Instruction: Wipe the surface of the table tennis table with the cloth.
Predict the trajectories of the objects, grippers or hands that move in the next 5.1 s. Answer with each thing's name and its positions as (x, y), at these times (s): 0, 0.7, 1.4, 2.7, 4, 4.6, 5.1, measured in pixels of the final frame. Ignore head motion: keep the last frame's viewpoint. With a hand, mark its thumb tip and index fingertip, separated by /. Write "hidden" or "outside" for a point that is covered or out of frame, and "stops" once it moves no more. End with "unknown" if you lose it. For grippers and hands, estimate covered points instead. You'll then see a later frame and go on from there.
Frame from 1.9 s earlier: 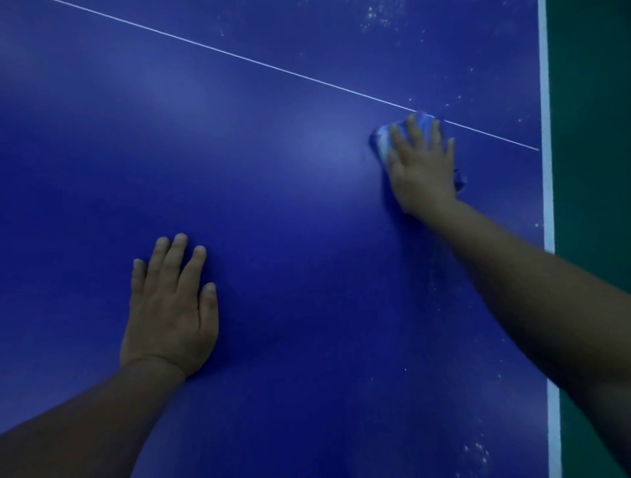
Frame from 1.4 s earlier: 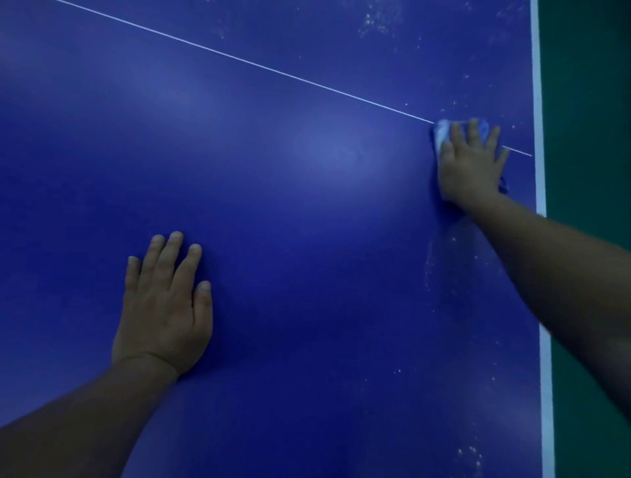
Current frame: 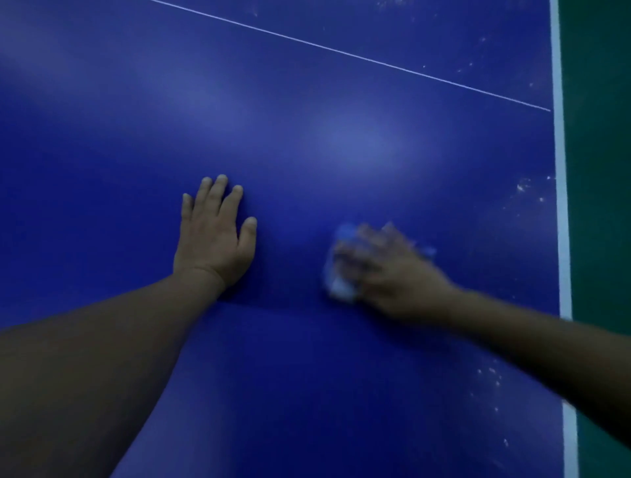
blue cleaning cloth: (367, 262) (429, 298) (270, 473) (423, 432) (95, 407) (116, 477) (117, 330)
left hand: (250, 217)/(233, 187) (170, 450)/(178, 393) (151, 461)/(163, 400) (149, 464)/(163, 399) outside outside outside
right hand: (356, 282)/(339, 263) (402, 291)/(412, 256) outside (396, 415)/(421, 382) (90, 441)/(66, 402) outside (94, 350)/(88, 305)

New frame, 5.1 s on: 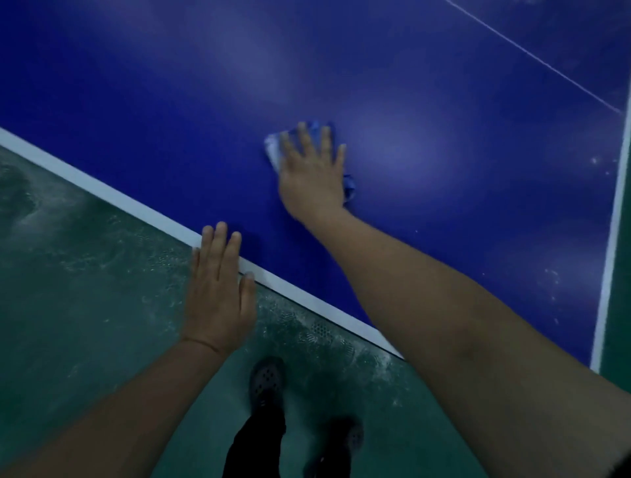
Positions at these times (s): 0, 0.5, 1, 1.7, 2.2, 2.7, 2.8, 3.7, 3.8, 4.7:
blue cleaning cloth: (307, 158) (377, 255) (412, 281) (552, 359) (547, 366) (319, 235) (315, 263) (504, 330) (494, 306) (548, 367)
left hand: (246, 271)/(231, 232) (300, 284)/(294, 244) (299, 286)/(290, 245) (433, 347)/(430, 308) (398, 359)/(408, 322) (243, 309)/(228, 264) (233, 312)/(219, 267) (449, 332)/(433, 292) stops
right hand: (292, 165)/(290, 134) (358, 267)/(358, 234) (397, 287)/(405, 255) (538, 351)/(545, 326) (528, 350)/(542, 332) (299, 251)/(293, 221) (297, 291)/(281, 262) (482, 338)/(484, 304) (475, 320)/(470, 287) (528, 385)/(519, 350)

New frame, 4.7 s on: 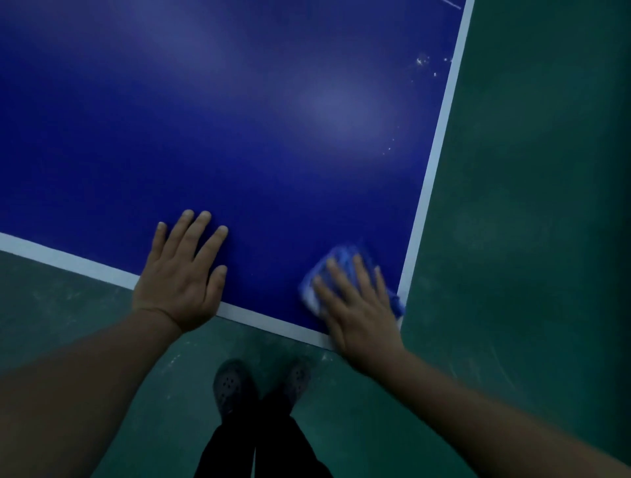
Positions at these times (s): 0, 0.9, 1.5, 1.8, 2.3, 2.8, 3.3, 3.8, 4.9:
blue cleaning cloth: (346, 285) (270, 207) (349, 297) (369, 259) (388, 130) (408, 140) (400, 123) (381, 102) (404, 79)
left hand: (221, 263)/(215, 226) (182, 282)/(176, 240) (182, 284)/(175, 242) (260, 281)/(250, 249) (309, 252)/(281, 226) (307, 253)/(285, 226) (308, 253)/(283, 225) (350, 170)/(317, 147) (346, 170)/(318, 155)
right hand: (325, 307)/(318, 273) (251, 225)/(239, 198) (331, 315)/(323, 282) (351, 277)/(339, 251) (383, 144)/(367, 120) (400, 160)/(382, 139) (393, 140)/(374, 119) (380, 115)/(358, 98) (404, 99)/(381, 87)

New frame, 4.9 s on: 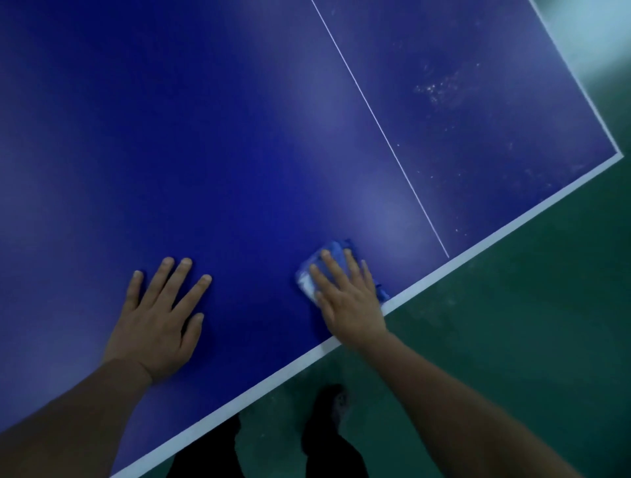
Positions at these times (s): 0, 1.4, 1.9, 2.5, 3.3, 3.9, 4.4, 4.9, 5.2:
blue cleaning cloth: (335, 275) (521, 182) (525, 182) (435, 200) (364, 65) outside outside outside (410, 115)
left hand: (197, 311)/(199, 275) (365, 285)/(334, 265) (365, 286)/(333, 266) (373, 273)/(346, 251) (355, 140)/(331, 124) stops
right hand: (320, 292)/(314, 264) (510, 178)/(517, 164) (515, 179)/(512, 163) (430, 218)/(413, 202) (359, 82)/(340, 68) outside outside outside (416, 129)/(397, 125)

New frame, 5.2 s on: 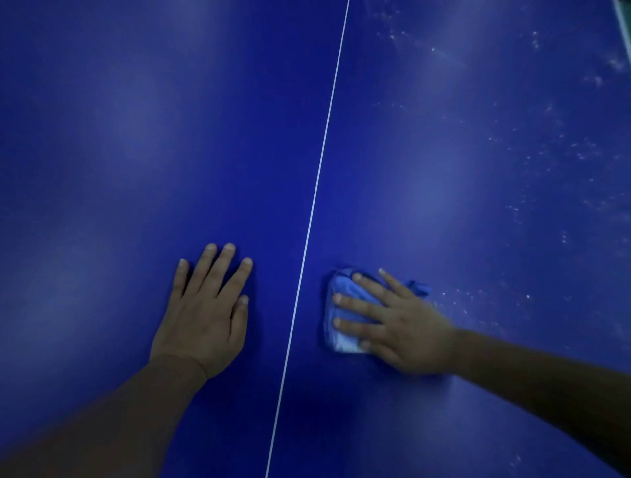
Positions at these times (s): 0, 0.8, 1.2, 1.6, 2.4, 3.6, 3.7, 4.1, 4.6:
blue cleaning cloth: (365, 309) (452, 207) (405, 153) (348, 188) (322, 373) (296, 158) (243, 174) (325, 188) (388, 196)
left hand: (240, 296)/(242, 260) (240, 294)/(241, 260) (242, 296)/(243, 262) (240, 296)/(244, 261) (231, 298)/(218, 260) (159, 429)/(135, 384) stops
right hand: (360, 332)/(338, 310) (429, 199)/(437, 176) (384, 143)/(387, 125) (337, 209)/(324, 191) (314, 408)/(287, 380) (268, 156)/(268, 132) (216, 195)/(209, 170) (291, 197)/(294, 171) (366, 186)/(365, 164)

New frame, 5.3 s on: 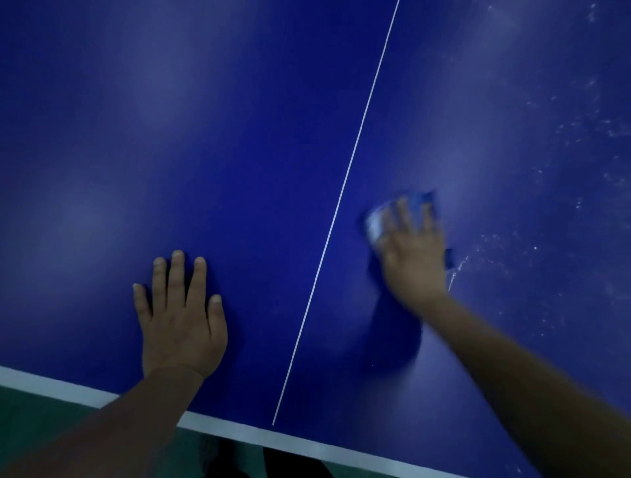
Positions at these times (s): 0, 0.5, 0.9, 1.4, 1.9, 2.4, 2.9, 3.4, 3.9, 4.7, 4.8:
blue cleaning cloth: (406, 228) (362, 182) (361, 245) (428, 390) (410, 396) (410, 427) (394, 396) (441, 392) (392, 295) (475, 314) (436, 313)
left hand: (213, 296)/(193, 261) (212, 294)/(193, 258) (214, 296)/(194, 254) (182, 377)/(177, 329) (194, 378)/(193, 331) (196, 380)/(195, 329) (249, 399)/(242, 346) (316, 396)/(305, 348) (310, 389)/(299, 344) stops
right hand: (388, 237)/(387, 210) (339, 183)/(342, 152) (339, 262)/(329, 232) (403, 388)/(411, 353) (387, 399)/(395, 366) (385, 422)/(401, 376) (368, 412)/(367, 374) (415, 402)/(414, 365) (378, 311)/(371, 278) (449, 322)/(447, 290) (418, 327)/(406, 298)

